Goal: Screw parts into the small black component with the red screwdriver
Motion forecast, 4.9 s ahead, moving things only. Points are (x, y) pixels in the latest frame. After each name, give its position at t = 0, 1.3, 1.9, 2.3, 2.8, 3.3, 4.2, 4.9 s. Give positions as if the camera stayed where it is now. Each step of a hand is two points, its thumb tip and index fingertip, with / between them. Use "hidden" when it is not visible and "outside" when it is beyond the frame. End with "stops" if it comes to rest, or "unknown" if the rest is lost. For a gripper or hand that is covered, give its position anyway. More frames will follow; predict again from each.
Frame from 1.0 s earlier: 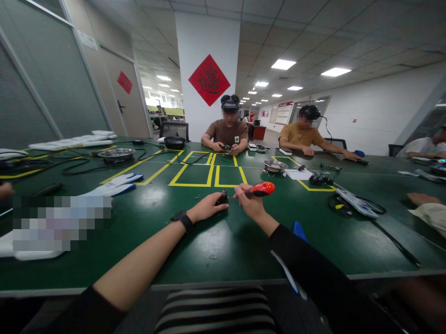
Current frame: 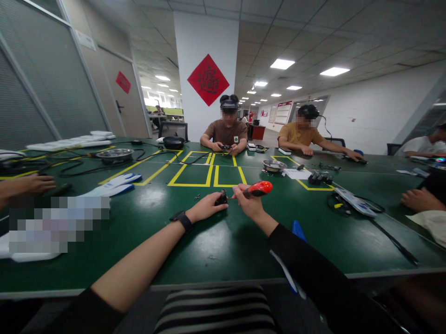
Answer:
red and black screwdriver: (254, 190) (253, 191) (253, 191) (250, 184) (241, 171) (248, 179) (251, 177) (251, 175)
right hand: (234, 187)/(235, 200) (234, 188)/(235, 200) (235, 187)/(235, 199) (232, 187)/(236, 186) (234, 183)/(238, 178) (237, 183)/(237, 176) (240, 178)/(244, 176) (236, 180)/(241, 176)

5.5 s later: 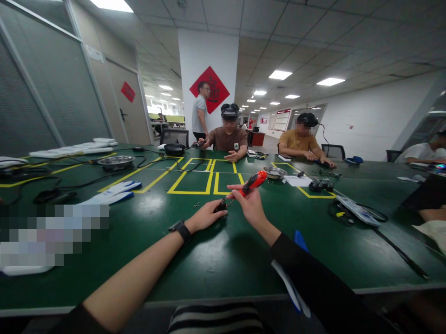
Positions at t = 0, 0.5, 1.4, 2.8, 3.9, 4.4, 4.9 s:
red and black screwdriver: (249, 186) (247, 183) (247, 181) (247, 181) (255, 199) (249, 201) (243, 203)
small black component: (222, 206) (222, 206) (222, 205) (221, 205) (221, 206) (196, 184) (152, 188)
left hand: (227, 211)/(228, 208) (227, 211)/(227, 209) (227, 211)/(228, 210) (227, 211)/(228, 208) (228, 215)/(227, 209) (201, 187)/(196, 189) (149, 186)/(151, 187)
right hand: (236, 190)/(237, 187) (237, 189)/(240, 183) (239, 188)/(240, 178) (238, 188)/(239, 181) (264, 191)/(256, 194) (255, 191)/(247, 196) (248, 191)/(242, 198)

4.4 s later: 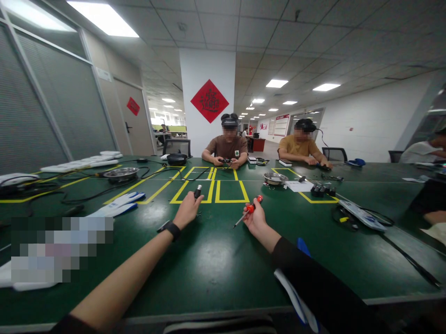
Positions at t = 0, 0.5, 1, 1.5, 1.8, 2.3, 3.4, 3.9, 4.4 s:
red and black screwdriver: (249, 209) (242, 211) (242, 211) (241, 210) (250, 207) (255, 204) (240, 203) (231, 208) (228, 208)
small black component: (197, 194) (155, 198) (158, 193) (160, 188) (199, 199) (230, 214) (228, 224) stops
left hand: (203, 196)/(198, 198) (153, 197)/(154, 198) (160, 195)/(160, 197) (161, 190)/(159, 189) (203, 199)/(203, 199) (237, 219)/(235, 216) (202, 209)/(197, 209) stops
right hand: (255, 199)/(248, 204) (249, 200)/(243, 206) (247, 200)/(240, 208) (245, 199)/(239, 208) (251, 198)/(247, 208) (262, 196)/(257, 206) (246, 197)/(241, 200) (239, 201)/(238, 208) (236, 201)/(234, 208)

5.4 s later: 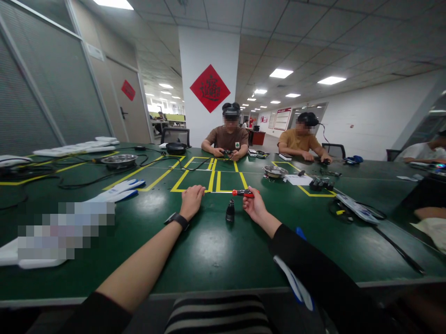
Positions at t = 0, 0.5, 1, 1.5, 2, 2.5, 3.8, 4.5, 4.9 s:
red and black screwdriver: (238, 193) (238, 200) (241, 209) (241, 209) (241, 209) (241, 209) (241, 209) (242, 206) (242, 204)
small black component: (230, 212) (230, 212) (230, 212) (230, 212) (230, 212) (229, 209) (222, 205) stops
left hand: (204, 188)/(203, 196) (212, 191)/(215, 198) (219, 194)/(221, 198) (227, 203)/(228, 207) (225, 201)/(226, 208) (235, 219)/(236, 205) (230, 211)/(223, 208) (230, 212)/(227, 206) (233, 213)/(227, 206)
right hand: (250, 187)/(247, 193) (236, 206)/(240, 202) (240, 192)/(239, 193) (233, 198)/(227, 197) (230, 201)/(227, 201) (241, 197)/(241, 199) (230, 209)/(230, 209) (227, 212)/(226, 212) (238, 198)/(239, 200)

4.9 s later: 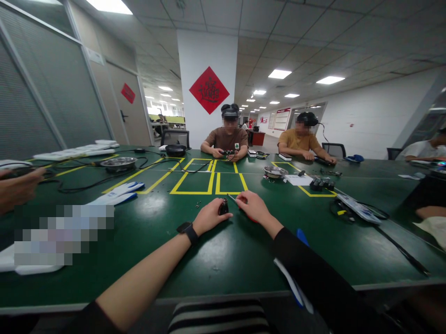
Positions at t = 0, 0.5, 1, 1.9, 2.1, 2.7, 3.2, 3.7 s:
red and black screwdriver: (241, 206) (239, 203) (243, 197) (244, 204) (244, 200) (248, 186) (256, 183) (249, 189)
right hand: (237, 199)/(239, 201) (237, 204)/(238, 202) (245, 190)/(237, 195) (244, 187)/(237, 187) (249, 184)/(238, 185) (249, 183)/(246, 181) (247, 189)/(244, 189) (237, 198)/(234, 196)

